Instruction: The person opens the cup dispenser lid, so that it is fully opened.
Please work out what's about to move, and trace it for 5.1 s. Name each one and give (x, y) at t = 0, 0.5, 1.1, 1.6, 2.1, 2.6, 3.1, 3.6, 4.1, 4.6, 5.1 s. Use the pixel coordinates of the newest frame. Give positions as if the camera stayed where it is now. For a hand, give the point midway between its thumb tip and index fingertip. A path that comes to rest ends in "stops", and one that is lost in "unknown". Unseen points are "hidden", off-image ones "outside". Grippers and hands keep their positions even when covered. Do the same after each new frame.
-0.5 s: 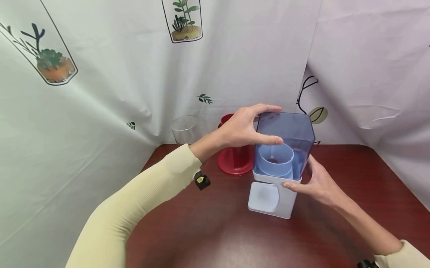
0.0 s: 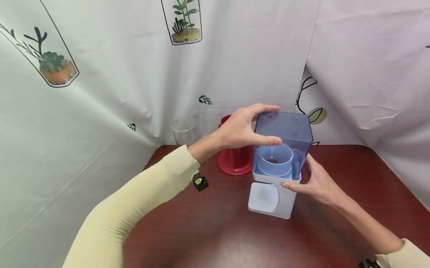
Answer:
translucent blue dispenser lid: (283, 144) (279, 142) (280, 138) (282, 135) (280, 132) (281, 131) (280, 130) (277, 130) (276, 135) (279, 147) (280, 157)
white cup dispenser base: (275, 185) (276, 185) (279, 185) (282, 185) (291, 183) (301, 181) (309, 180) (314, 178) (321, 176) (328, 172) (328, 171)
left hand: (279, 125) (274, 122) (274, 119) (276, 115) (274, 111) (275, 110) (274, 110) (269, 110) (270, 118) (274, 133) (276, 144)
right hand: (285, 167) (286, 168) (289, 169) (293, 168) (303, 166) (315, 166) (324, 165) (331, 163) (339, 161) (346, 158) (345, 157)

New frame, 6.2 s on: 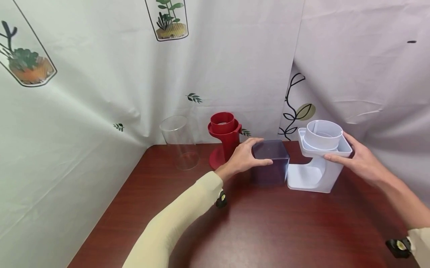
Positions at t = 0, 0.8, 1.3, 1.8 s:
translucent blue dispenser lid: (270, 162) (273, 157) (273, 154) (274, 153)
white cup dispenser base: (320, 158) (323, 152) (324, 148) (325, 144)
left hand: (266, 151) (266, 146) (267, 144) (266, 141)
right hand: (333, 142) (335, 136) (335, 133) (336, 130)

